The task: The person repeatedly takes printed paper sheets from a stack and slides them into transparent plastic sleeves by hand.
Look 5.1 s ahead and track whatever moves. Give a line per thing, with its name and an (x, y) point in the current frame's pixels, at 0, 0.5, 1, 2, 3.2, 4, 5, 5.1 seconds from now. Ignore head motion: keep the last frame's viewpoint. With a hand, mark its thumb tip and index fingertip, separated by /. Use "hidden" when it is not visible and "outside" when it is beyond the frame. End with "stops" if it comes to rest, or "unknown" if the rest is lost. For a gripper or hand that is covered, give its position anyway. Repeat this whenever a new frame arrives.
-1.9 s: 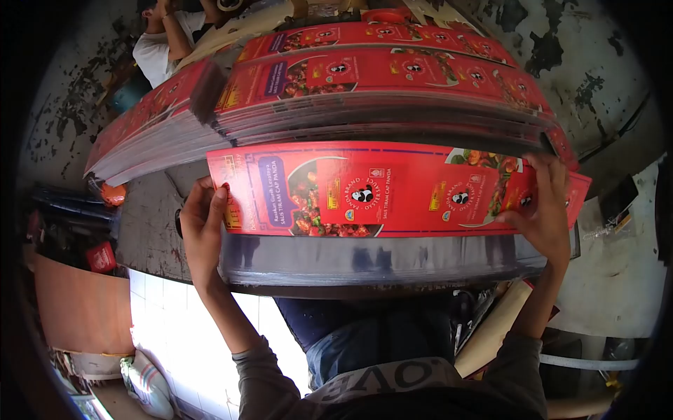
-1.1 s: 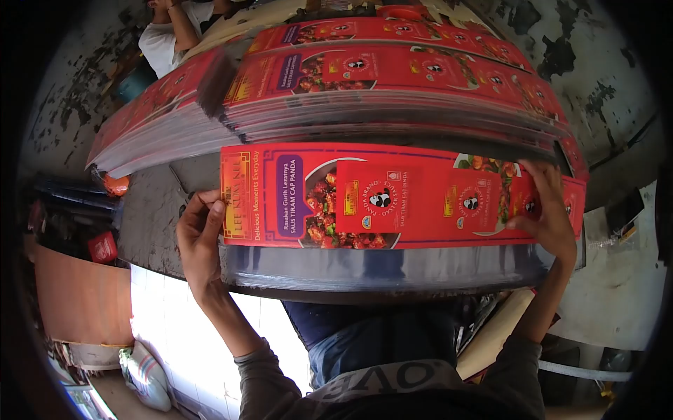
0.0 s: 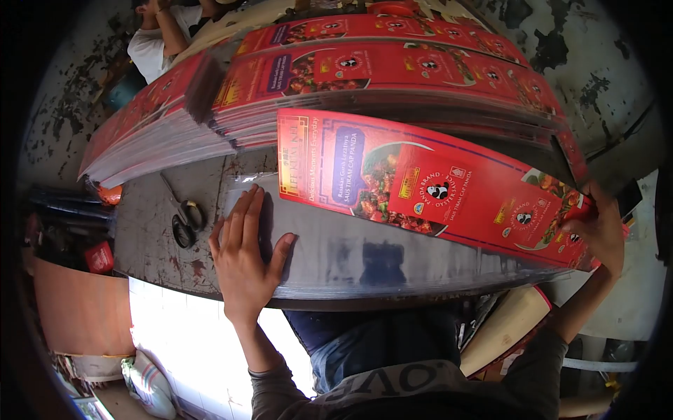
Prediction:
red printed paper sheet: (457, 194) (470, 148) (337, 47) (401, 155) (399, 155) (399, 158) (403, 202) (406, 201)
transparent plastic sleeve: (384, 250) (396, 234) (419, 242) (373, 228) (367, 228) (367, 228) (387, 228) (393, 227)
left hand: (293, 235)/(260, 195) (276, 236)/(263, 211) (258, 260)/(257, 261) (228, 210)/(223, 193) (228, 204)/(236, 160) stops
right hand: (567, 227)/(587, 196) (575, 198)/(587, 188) (409, 46)/(383, 3) (510, 155)/(525, 146) (510, 158)/(527, 144) (513, 161)/(526, 143) (490, 182)/(500, 170) (490, 181)/(502, 170)

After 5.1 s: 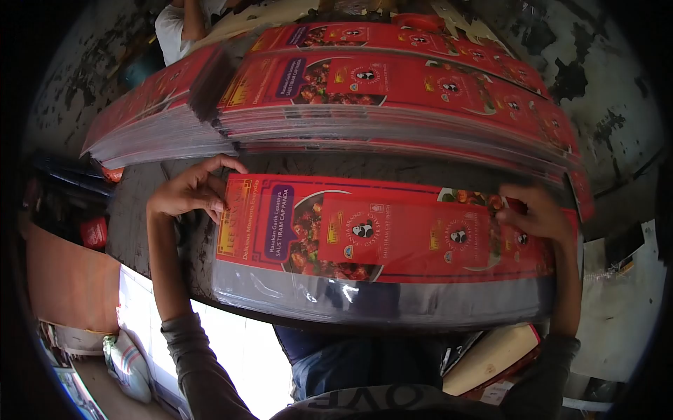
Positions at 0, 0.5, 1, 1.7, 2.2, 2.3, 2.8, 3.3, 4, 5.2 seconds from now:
red printed paper sheet: (408, 231) (424, 240) (416, 236) (416, 235) (416, 256) (415, 261) (416, 261) (414, 262) (421, 261) (411, 270)
transparent plastic sleeve: (391, 262) (415, 273) (407, 265) (414, 255) (416, 262) (415, 265) (414, 269) (412, 269) (420, 266) (411, 268)
left hand: (225, 208)/(242, 166) (257, 213)/(236, 160) (288, 239)/(280, 181) (263, 217)/(258, 177) (249, 213)/(252, 192) (249, 212)/(251, 193) (254, 215)/(248, 193) (255, 214)/(247, 198) (245, 200)/(241, 200) (251, 195)/(239, 197)
right hand: (498, 218)/(511, 207) (489, 236)/(498, 182) (525, 247)/(528, 199) (553, 218)/(561, 203) (552, 222)/(566, 222) (551, 223)/(565, 225) (553, 225)/(565, 229) (553, 227)/(566, 235) (551, 226)/(566, 234) (566, 221)/(577, 231)

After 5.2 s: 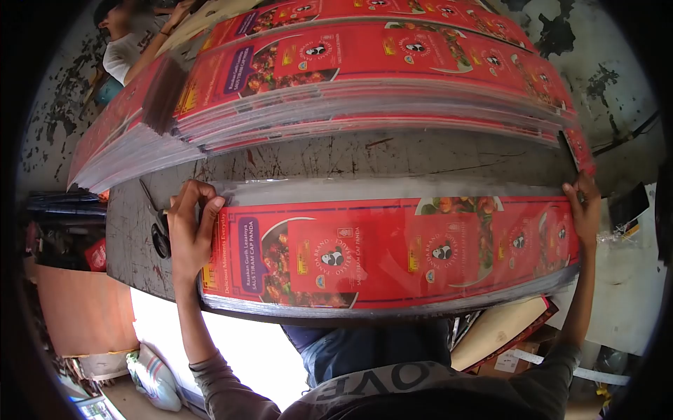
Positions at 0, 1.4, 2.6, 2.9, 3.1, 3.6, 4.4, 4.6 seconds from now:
red printed paper sheet: (391, 255) (404, 316) (366, 57) (366, 58) (364, 57) (364, 54) (361, 51) hidden
transparent plastic sleeve: (391, 253) (404, 316) (366, 57) (366, 58) (364, 57) (364, 54) (361, 51) hidden
left hand: (218, 198)/(207, 202) (154, 362)/(224, 338) (235, 105)/(216, 67) (238, 108)/(227, 73) (241, 106)/(227, 70) stops
right hand: (566, 185)/(579, 195) (628, 289)/(624, 278) (524, 40)/(533, 53) (548, 55)/(555, 61) (552, 60)/(560, 71) (545, 67)/(553, 64) (410, 9)/outside (409, 8)/outside

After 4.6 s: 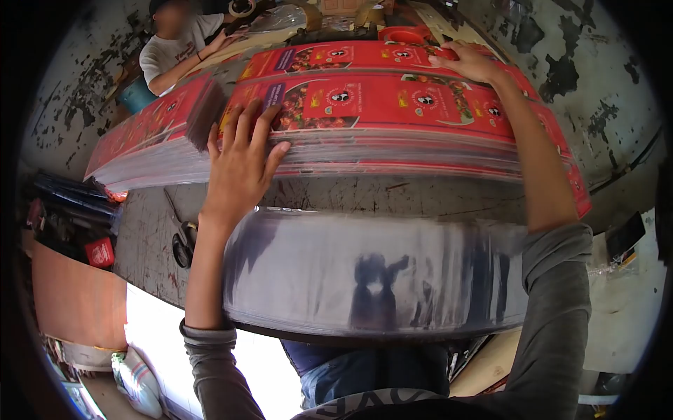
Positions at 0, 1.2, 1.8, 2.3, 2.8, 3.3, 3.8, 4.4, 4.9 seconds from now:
red printed paper sheet: (387, 55) (397, 115) (321, 173) (333, 210) (419, 211) (396, 208) (396, 215) (393, 217) (399, 222)
transparent plastic sleeve: (387, 272) (387, 272) (394, 280) (389, 293) (388, 281) (365, 282) (366, 286) (364, 282) (370, 285)
right hand: (430, 62)/(445, 45) (523, 131)/(565, 108) (375, 145)/(421, 106) (382, 190)/(416, 163) (510, 218)/(523, 189) (509, 218)/(525, 181) (509, 222)/(533, 189) (518, 224)/(532, 181) (508, 223)/(518, 198)

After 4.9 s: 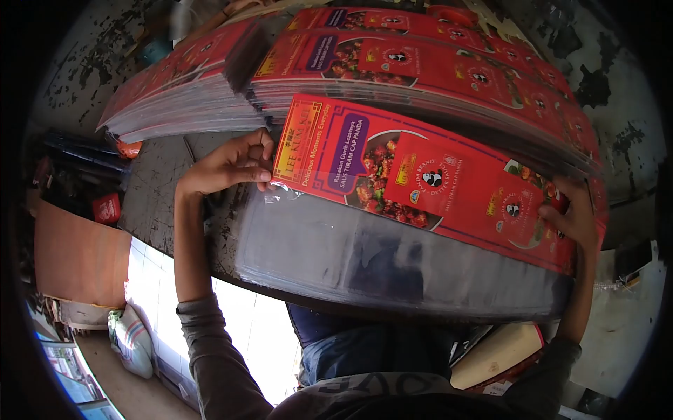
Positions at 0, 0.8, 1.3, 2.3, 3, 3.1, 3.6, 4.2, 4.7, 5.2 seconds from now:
red printed paper sheet: (457, 187) (448, 219) (474, 226) (463, 224) (461, 224) (461, 223) (462, 223) (459, 227) (457, 229) (456, 241)
transparent plastic sleeve: (408, 254) (414, 254) (446, 255) (438, 259) (440, 261) stops
left hand: (270, 175)/(264, 158) (271, 171)/(265, 152) (419, 292)/(432, 224) (322, 195)/(321, 146) (306, 179)/(307, 148) (302, 179)/(304, 147) (300, 180)/(301, 147) (300, 182)/(299, 153) (297, 180)/(298, 155) (296, 183)/(296, 158)
right hand: (541, 213)/(552, 191) (532, 220)/(537, 206) (427, 333)/(446, 250) (579, 235)/(592, 215) (579, 232)/(592, 217) (578, 235)/(591, 215) (578, 236)/(593, 215) (579, 237)/(592, 219) stops

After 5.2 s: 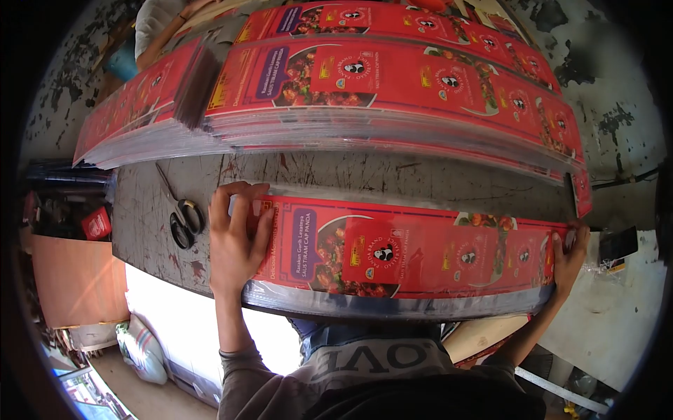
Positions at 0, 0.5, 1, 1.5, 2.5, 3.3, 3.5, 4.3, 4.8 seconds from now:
left hand: (265, 213)/(261, 190) (264, 216)/(264, 202) (274, 222)/(270, 204) (279, 227)/(274, 205) (298, 250)/(294, 218) (285, 230)/(276, 211) (283, 230)/(273, 218) (287, 229)/(262, 217) (284, 224)/(263, 214)
right hand: (558, 233)/(572, 222) (560, 232)/(572, 229) (552, 237)/(570, 231) (564, 251)/(569, 242) (565, 243)/(565, 240) (560, 238)/(568, 236) (560, 240)/(568, 237) (568, 238)/(573, 235) (569, 233)/(573, 236)

